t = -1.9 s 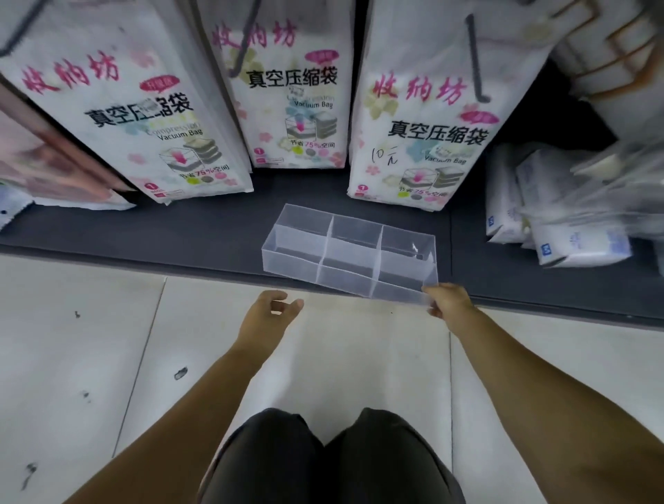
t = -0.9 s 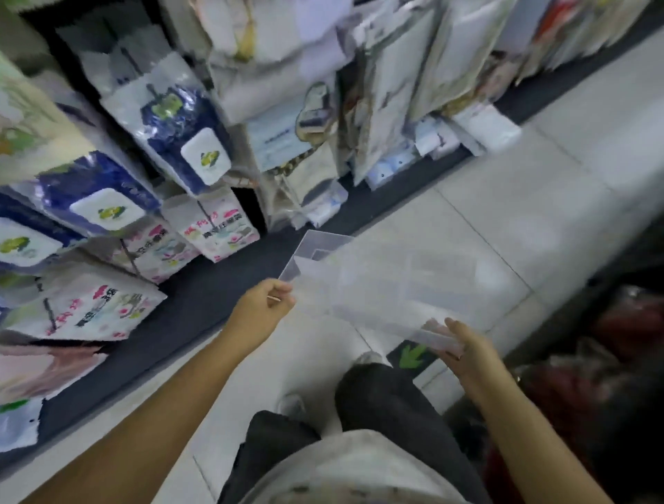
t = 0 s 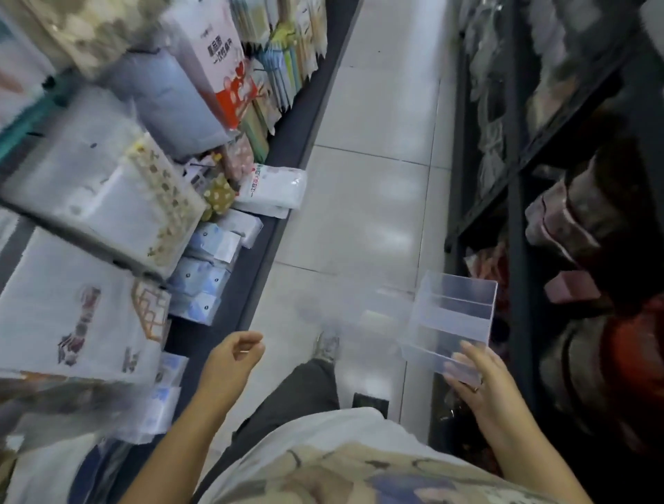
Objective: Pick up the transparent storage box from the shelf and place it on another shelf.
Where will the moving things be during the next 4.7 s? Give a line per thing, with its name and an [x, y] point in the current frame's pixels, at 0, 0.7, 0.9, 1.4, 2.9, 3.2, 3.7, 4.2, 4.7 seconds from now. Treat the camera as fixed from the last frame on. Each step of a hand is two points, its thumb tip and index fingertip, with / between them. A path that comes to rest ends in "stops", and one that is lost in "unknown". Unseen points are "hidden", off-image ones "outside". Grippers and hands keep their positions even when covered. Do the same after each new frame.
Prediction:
transparent divided storage box: [403, 315] [456, 45] outside outside outside outside outside outside outside
left hand: [263, 347]/[264, 339] [373, 46]/[374, 41] [369, 29]/[370, 28] outside outside outside outside outside outside
right hand: [459, 345]/[460, 344] [493, 71]/[488, 85] [484, 10]/[481, 25] outside outside outside outside outside outside

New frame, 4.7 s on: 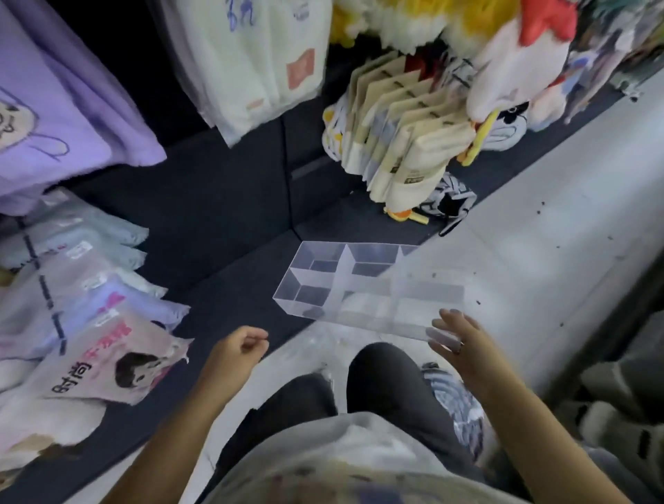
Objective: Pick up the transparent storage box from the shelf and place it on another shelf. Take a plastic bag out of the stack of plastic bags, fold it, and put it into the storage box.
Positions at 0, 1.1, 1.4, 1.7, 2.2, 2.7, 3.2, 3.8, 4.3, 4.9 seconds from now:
transparent divided storage box: [369, 291] [308, 262] [314, 267] [316, 269] [295, 245] stops
clear plastic bag: hidden hidden hidden hidden hidden hidden hidden [347, 293] [340, 285] [334, 282]
left hand: [266, 345]/[269, 339] [302, 290]/[291, 280] [302, 292]/[302, 289] [325, 313]/[314, 303] [327, 322]/[313, 307] [325, 327]/[309, 314] [333, 320]/[324, 313] [343, 297]/[338, 297] [329, 286]/[328, 297] [305, 290]/[296, 286]
right hand: [441, 313]/[439, 315] [336, 245]/[335, 243] [340, 254]/[342, 251] [331, 295]/[318, 283] [298, 268]/[289, 252] [347, 335]/[345, 318] [361, 326]/[352, 303] [339, 273]/[347, 277] [350, 280]/[349, 280] [350, 263]/[348, 254]

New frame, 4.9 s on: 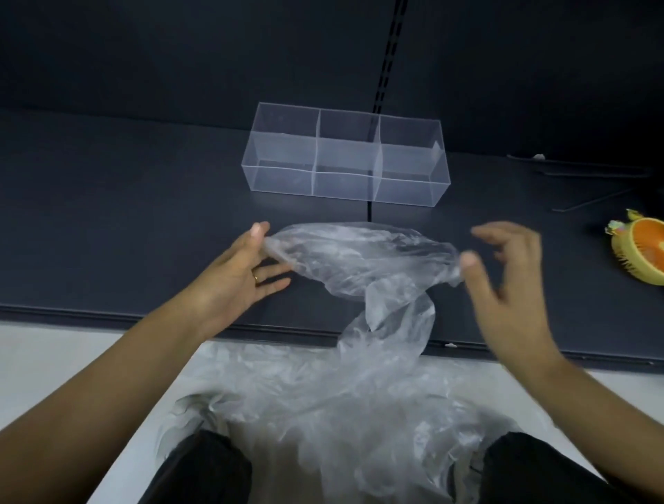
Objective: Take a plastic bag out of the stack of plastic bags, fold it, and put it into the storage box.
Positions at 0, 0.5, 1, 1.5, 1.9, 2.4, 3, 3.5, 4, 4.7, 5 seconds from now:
clear plastic bag: [368, 275] [387, 286] [356, 290] [341, 301] [365, 292] [335, 290] [331, 281] [322, 288] [349, 277] [363, 280] [359, 280]
left hand: [268, 227]/[275, 226] [315, 290]/[308, 273] [304, 240]/[312, 239] [315, 250]/[307, 245] [282, 265]/[277, 258] [318, 225]/[319, 233] [272, 218]/[274, 222] [259, 287]/[266, 300] [261, 309]/[259, 317] [279, 320]/[280, 332] [324, 296]/[316, 262]
right hand: [456, 253]/[467, 227] [385, 299]/[388, 305] [449, 242]/[441, 248] [386, 292]/[388, 299] [440, 229]/[439, 254] [441, 222]/[431, 224] [453, 231]/[456, 249] [422, 348]/[431, 335] [472, 312]/[478, 318] [492, 305]/[500, 299] [346, 298]/[349, 260]

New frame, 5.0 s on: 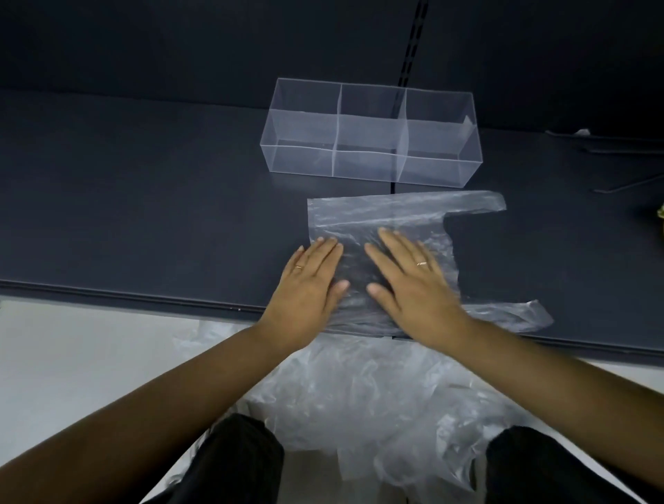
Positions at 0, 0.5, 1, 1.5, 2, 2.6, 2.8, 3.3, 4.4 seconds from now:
clear plastic bag: [382, 265] [378, 265] [382, 265] [380, 263] [383, 266] [365, 259] [360, 252] [365, 253] [366, 253]
left hand: [345, 280]/[336, 246] [355, 245]/[337, 207] [338, 270]/[323, 238] [336, 348]/[315, 293] [312, 315]/[332, 307] [297, 242]/[291, 255] [298, 217]/[299, 220] [348, 259]/[341, 220] [360, 302]/[355, 252]
right hand: [368, 283]/[371, 244] [374, 250]/[383, 213] [518, 262]/[535, 244] [542, 306]/[534, 327] [395, 358]/[406, 310] [519, 294]/[494, 305] [482, 253]/[484, 264] [481, 234]/[498, 235] [418, 282]/[421, 286]

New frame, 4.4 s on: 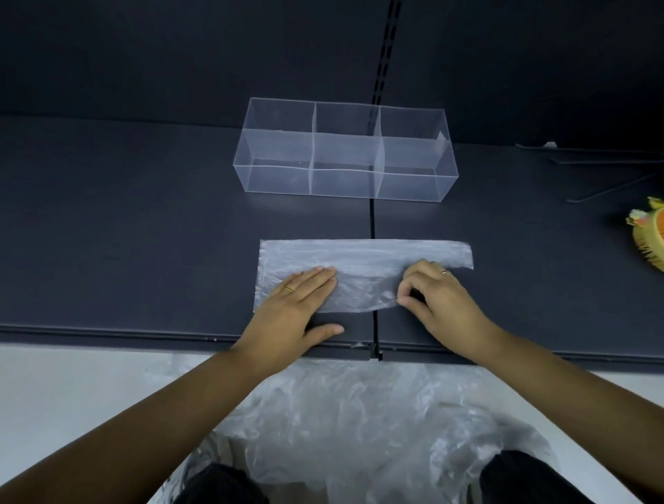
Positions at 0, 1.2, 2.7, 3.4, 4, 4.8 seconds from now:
clear plastic bag: [348, 272] [370, 276] [377, 317] [346, 310] [345, 305] [343, 290]
left hand: [343, 325]/[336, 272] [349, 321]/[336, 270] [442, 357]/[456, 299] [322, 256]/[323, 259] [345, 339]/[364, 315] [337, 305]/[338, 281]
right hand: [402, 300]/[405, 304] [399, 269]/[415, 278] [468, 367]/[456, 353] [376, 329]/[375, 327] [382, 310]/[378, 297] [346, 292]/[357, 298]

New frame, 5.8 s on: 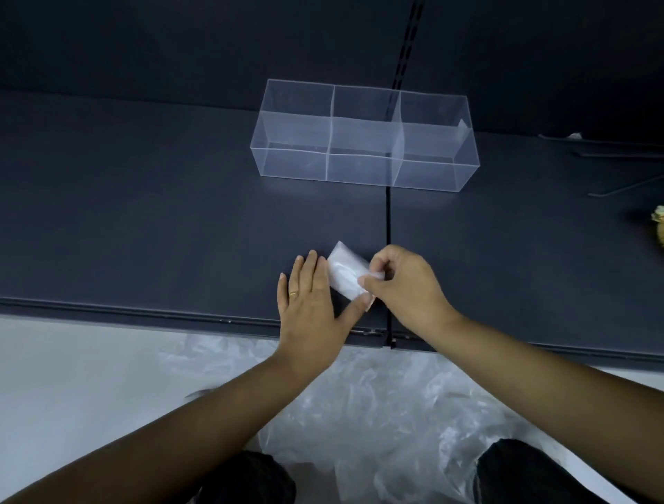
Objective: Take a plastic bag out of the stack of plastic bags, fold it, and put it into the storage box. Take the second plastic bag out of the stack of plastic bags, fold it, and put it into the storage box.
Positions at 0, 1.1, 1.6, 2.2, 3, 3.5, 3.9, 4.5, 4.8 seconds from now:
clear plastic bag: [351, 273] [435, 162] [442, 164] stops
clear plastic bag: hidden hidden hidden [396, 266] [375, 263] [373, 270] [377, 289] [415, 292] [383, 345]
left hand: [368, 292]/[317, 250] [361, 301]/[346, 264] [345, 315]/[335, 270] [352, 253]/[369, 262] [390, 316]/[366, 252] [392, 283]/[382, 236] [385, 282]/[383, 281] [329, 239]/[325, 260] [409, 234]/[400, 234]
right hand: [361, 279]/[372, 275] [453, 152]/[467, 142] [363, 457]/[359, 388] [416, 248]/[395, 264] [385, 334]/[419, 268] [421, 298]/[428, 265] [447, 294]/[447, 263] [526, 196]/[520, 211] [405, 225]/[410, 244]

